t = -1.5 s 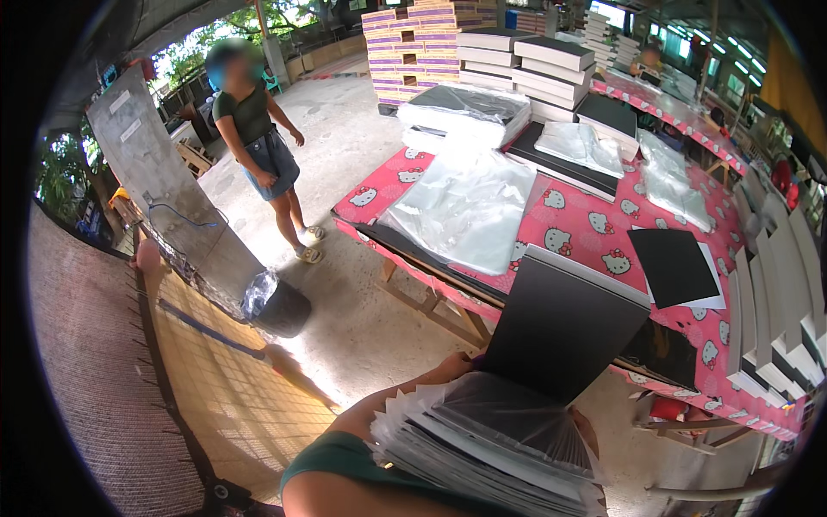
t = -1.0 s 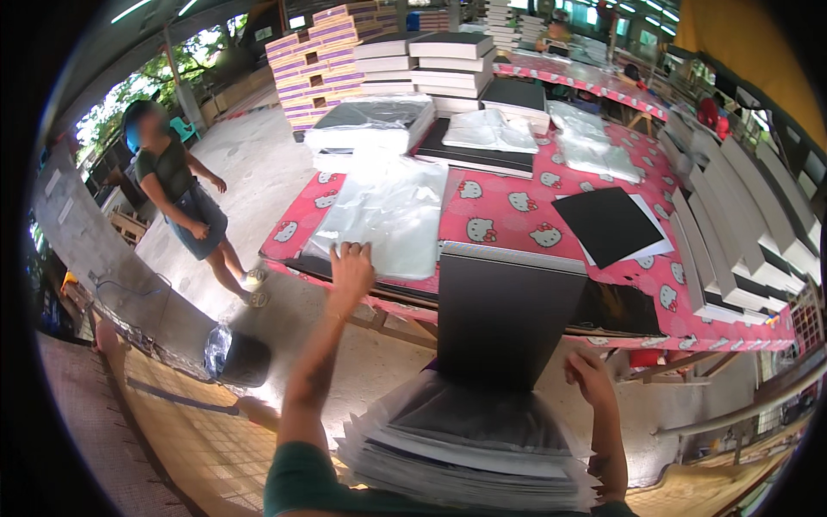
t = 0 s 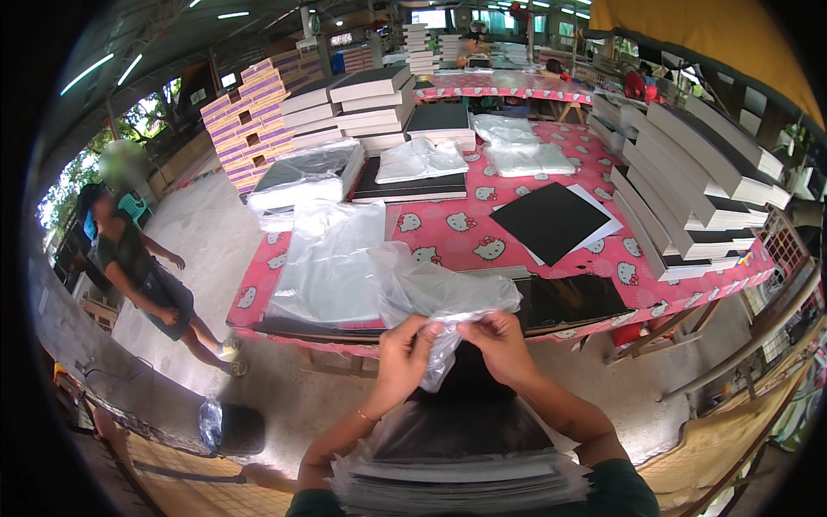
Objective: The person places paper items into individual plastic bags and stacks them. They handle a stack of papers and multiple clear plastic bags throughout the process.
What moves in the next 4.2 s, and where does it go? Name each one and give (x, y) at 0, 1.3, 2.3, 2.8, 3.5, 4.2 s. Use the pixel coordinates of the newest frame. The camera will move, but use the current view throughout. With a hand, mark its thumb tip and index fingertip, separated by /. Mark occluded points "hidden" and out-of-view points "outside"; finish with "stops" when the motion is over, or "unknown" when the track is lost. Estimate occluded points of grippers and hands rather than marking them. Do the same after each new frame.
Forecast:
clear plastic bag: (442, 300) (447, 324) (486, 337) (500, 367) (501, 348) (454, 314)
left hand: (437, 326)/(433, 327) (432, 317)/(419, 323) (432, 346)/(453, 306) (412, 382)/(417, 376) (413, 369)/(419, 368) (386, 311)/(385, 295)
right hand: (467, 330)/(460, 318) (471, 334)/(462, 313) (532, 327)/(526, 315) (596, 309)/(568, 309) (577, 323)/(545, 316) (533, 302)/(522, 275)

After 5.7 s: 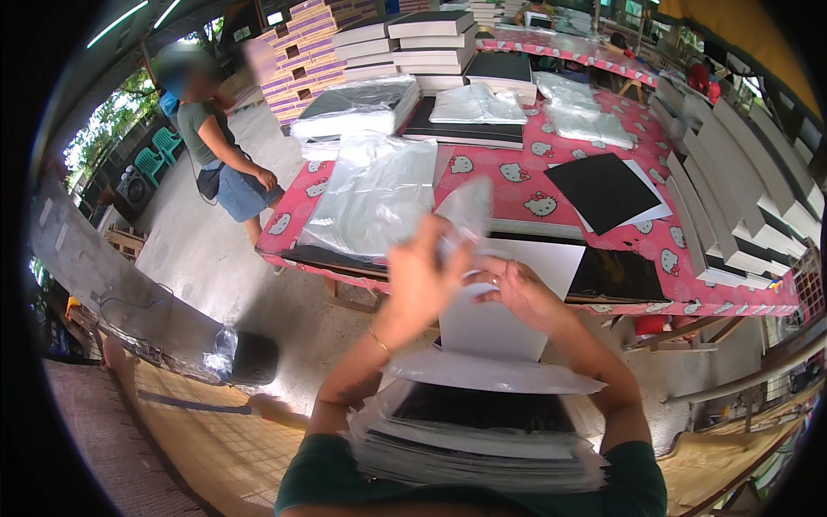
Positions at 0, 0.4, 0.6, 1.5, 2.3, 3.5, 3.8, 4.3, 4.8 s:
clear plastic bag: (463, 226) (470, 248) (494, 281) (512, 271) (540, 253) (522, 312) (515, 282) (513, 300) (470, 401)
black and white paper sheet: (507, 304) (507, 304) (507, 304) (507, 304) (507, 304) (507, 304) (507, 304) (511, 320) (469, 403)
left hand: (462, 237)/(446, 233) (473, 290)/(468, 297) (437, 255)/(435, 262) (427, 244)/(423, 247) (425, 262)/(420, 251) (426, 298)/(430, 296) (401, 250)/(407, 236) (405, 283)/(415, 276) (421, 383)/(421, 372)
right hand: (499, 264)/(474, 269) (515, 304)/(514, 286) (541, 300)/(550, 271) (576, 301)/(567, 266) (617, 290)/(631, 290) (599, 280)/(584, 279) (597, 302)/(585, 288) (586, 295)/(578, 287) (543, 384)/(538, 378)

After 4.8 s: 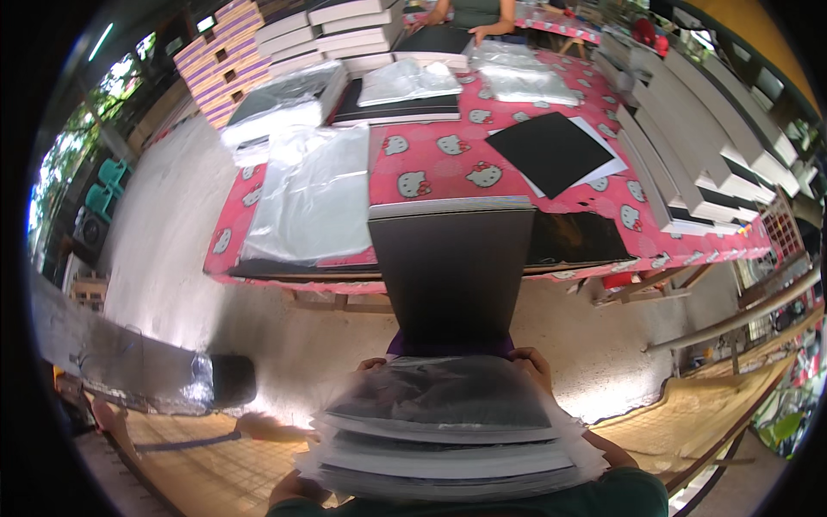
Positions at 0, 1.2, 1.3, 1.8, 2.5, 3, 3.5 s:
clear plastic bag: (313, 194) (396, 235) (388, 235) (547, 196) (568, 187) (438, 254) (448, 276)
clear plastic bag: hidden (366, 230) (357, 238) (156, 199) (196, 186) (318, 187) (318, 187)
left hand: (392, 376)/(390, 365) (392, 227)/(387, 219) (381, 240)/(378, 232) (233, 177)/(225, 172) (220, 178)/(229, 172) (396, 219)/(399, 230) (403, 292)/(427, 277)
right hand: (516, 360)/(510, 355) (407, 235)/(388, 231) (409, 227)/(393, 224) (633, 151)/(615, 146) (687, 183)/(671, 170) (475, 248)/(467, 226) (488, 334)/(463, 314)

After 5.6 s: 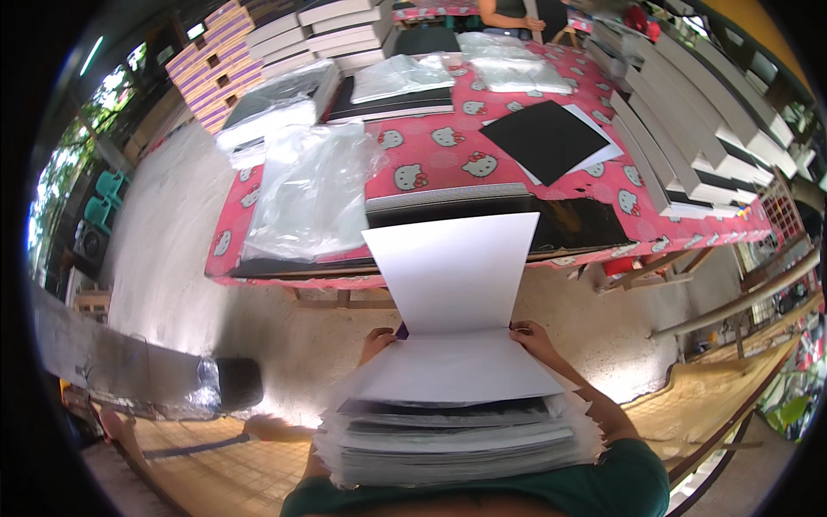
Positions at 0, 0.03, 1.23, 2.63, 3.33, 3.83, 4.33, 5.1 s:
clear plastic bag: (317, 187) (317, 187) (419, 221) (435, 179) (505, 181) (450, 263) (520, 299) (422, 297)
left hand: (398, 339)/(398, 332) (403, 338)/(402, 331) (402, 181)/(399, 166) (394, 153)/(392, 154) (410, 204)/(452, 179) (403, 295)/(387, 268) (389, 313)/(406, 302) (333, 291)/(350, 274)
right hand: (514, 333)/(516, 327) (514, 333)/(517, 326) (449, 239)/(456, 209) (512, 179)/(501, 177) (559, 170)/(557, 146) (601, 220)/(580, 225) (598, 212)/(562, 211) (537, 320)/(521, 310)

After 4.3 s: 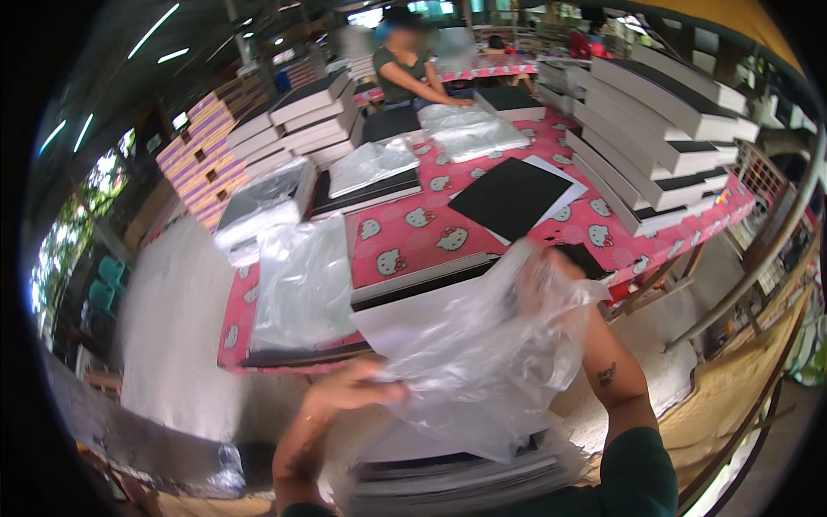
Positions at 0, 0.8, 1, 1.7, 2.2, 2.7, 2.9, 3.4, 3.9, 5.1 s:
clear plastic bag: (491, 355) (413, 368) (425, 347) (455, 375) (462, 433) (452, 430) stops
clear plastic bag: hidden hidden hidden (318, 281) (318, 281) (375, 293) (397, 300) (458, 275) (444, 299) (427, 350)
clear plastic bag: hidden hidden hidden hidden hidden (351, 304) (374, 312) (251, 280) (311, 297) (311, 297)
black and white paper sheet: (426, 333) (426, 333) (426, 333) (455, 378) (462, 433) (452, 430) stops
left hand: (373, 385)/(390, 375) (328, 373)/(341, 357) (341, 366)/(341, 344) (356, 384)/(367, 370) (385, 385)/(378, 382) (355, 310)/(349, 315) (356, 323)/(350, 326) (174, 309)/(173, 306) (376, 298)/(382, 298) (349, 377)/(366, 361)
right hand: (541, 263)/(508, 271) (513, 370)/(498, 365) (508, 327)/(492, 307) (520, 358)/(506, 352) (529, 354)/(531, 350) (415, 313)/(387, 340) (413, 297)/(404, 299) (560, 221)/(538, 224) (452, 312)/(433, 291) (516, 307)/(500, 295)

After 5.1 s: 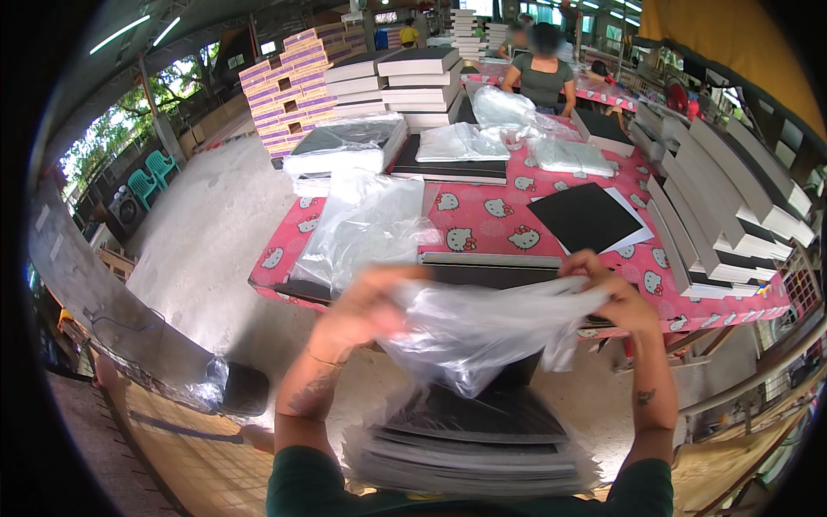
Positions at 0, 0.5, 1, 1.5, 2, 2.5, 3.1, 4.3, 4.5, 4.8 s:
clear plastic bag: (485, 330) (505, 321) (488, 304) (488, 341) (467, 412) (465, 429) (469, 414) stops
clear plastic bag: (375, 235) (375, 235) (375, 235) (375, 235) (375, 235) (375, 235) (385, 253) (463, 224) (461, 234) (462, 256)
black and white paper sheet: (485, 323) (485, 323) (485, 334) (489, 350) (467, 411) (465, 429) (469, 414) stops
left hand: (425, 330)/(443, 320) (409, 335)/(422, 339) (407, 298)/(411, 277) (408, 321)/(418, 297) (409, 385)/(412, 382) (417, 389)/(414, 386) (386, 229)/(389, 230) (380, 168)/(361, 150) (467, 250)/(459, 248) (417, 238)/(415, 244)
right hand: (586, 313)/(572, 298) (620, 314)/(590, 307) (562, 305)/(553, 276) (572, 337)/(561, 321) (529, 392)/(525, 387) (521, 396)/(520, 392) (460, 348)/(457, 313) (528, 219)/(518, 214) (483, 260)/(473, 252) (509, 268)/(511, 250)

